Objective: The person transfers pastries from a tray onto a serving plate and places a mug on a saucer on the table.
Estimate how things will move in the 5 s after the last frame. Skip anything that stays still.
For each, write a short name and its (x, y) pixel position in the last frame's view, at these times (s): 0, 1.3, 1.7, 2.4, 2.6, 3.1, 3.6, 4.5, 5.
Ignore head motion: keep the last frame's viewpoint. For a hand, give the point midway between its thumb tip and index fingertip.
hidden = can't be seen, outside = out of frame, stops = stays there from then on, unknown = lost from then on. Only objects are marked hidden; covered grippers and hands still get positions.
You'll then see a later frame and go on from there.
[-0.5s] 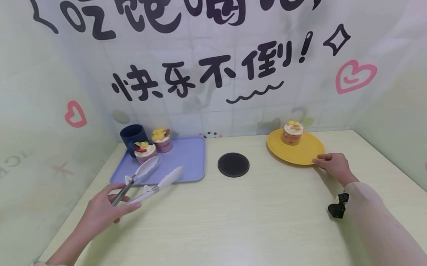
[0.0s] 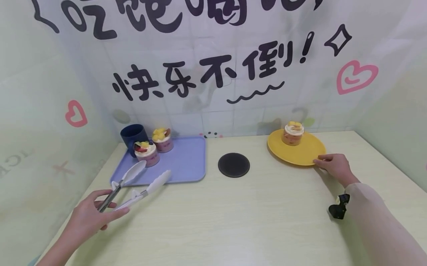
white-tipped metal tongs: (134, 188) (132, 181) (133, 180) (133, 180) (134, 179) (136, 175) (139, 174) (142, 170) (140, 170)
left hand: (112, 199) (112, 191) (112, 191) (113, 191) (114, 190) (118, 185) (123, 183) (128, 179) (127, 179)

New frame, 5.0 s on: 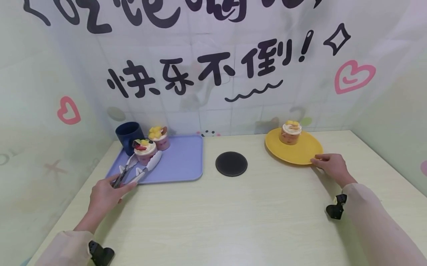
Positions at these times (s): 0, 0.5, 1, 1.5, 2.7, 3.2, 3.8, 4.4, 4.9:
white-tipped metal tongs: (136, 169) (136, 169) (135, 169) (134, 169) (140, 166) (147, 165) (155, 164) (164, 162) (174, 160)
pink cupcake with mixed fruit and chocolate topping: (145, 151) (145, 151) (144, 152) (144, 151) (151, 148) (159, 147) (168, 145) (178, 144) (187, 142)
left hand: (123, 179) (122, 178) (119, 178) (119, 178) (123, 174) (130, 173) (139, 171) (148, 170) (157, 167)

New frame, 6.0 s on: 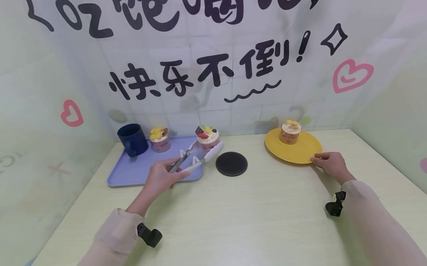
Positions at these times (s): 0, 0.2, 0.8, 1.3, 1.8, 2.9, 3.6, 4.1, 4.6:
white-tipped metal tongs: (195, 157) (199, 157) (209, 157) (217, 157) (226, 155) (243, 159) (252, 157) (260, 157) (267, 156)
pink cupcake with mixed fruit and chocolate topping: (208, 139) (211, 138) (222, 140) (230, 140) (240, 139) (257, 144) (268, 144) (274, 142) (281, 142)
left hand: (179, 164) (183, 164) (193, 164) (201, 163) (210, 161) (226, 164) (237, 162) (245, 161) (252, 160)

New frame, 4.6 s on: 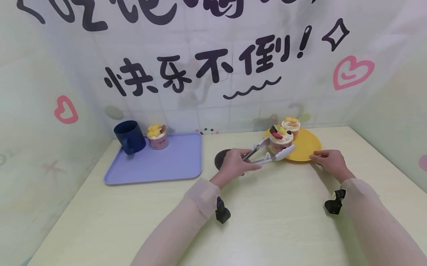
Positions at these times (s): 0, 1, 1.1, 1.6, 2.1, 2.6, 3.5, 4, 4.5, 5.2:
white-tipped metal tongs: (266, 154) (277, 153) (278, 152) (284, 152) (289, 152) (293, 151) (292, 151) stops
pink cupcake with mixed fruit and chocolate topping: (281, 140) (291, 140) (293, 140) (299, 141) (303, 141) stops
left hand: (251, 158) (262, 157) (264, 157) (271, 157) (276, 159) (280, 160) (281, 158) (280, 158) stops

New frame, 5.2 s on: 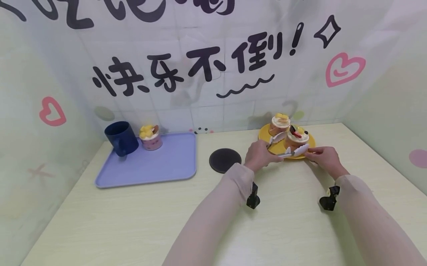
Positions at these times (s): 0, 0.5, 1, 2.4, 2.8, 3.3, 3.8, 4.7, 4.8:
white-tipped metal tongs: (283, 149) (283, 149) (280, 150) (281, 150) (276, 151) (270, 152) (262, 152) (250, 154) (249, 154)
left hand: (271, 156) (270, 157) (267, 158) (267, 159) (263, 161) (256, 160) (247, 161) (234, 165) (232, 165)

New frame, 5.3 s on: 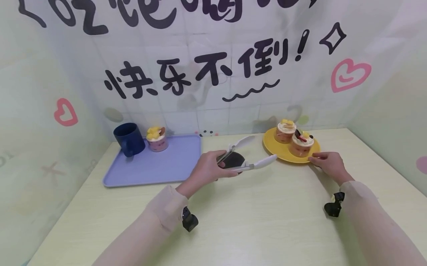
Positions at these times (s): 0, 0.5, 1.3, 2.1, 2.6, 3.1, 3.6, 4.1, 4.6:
white-tipped metal tongs: (244, 157) (228, 159) (205, 163) (189, 164) (176, 165) (167, 167) (156, 170) (149, 171) (143, 170)
left hand: (228, 166) (213, 165) (187, 170) (172, 171) (158, 172) (148, 174) (140, 177) (132, 178) (128, 178)

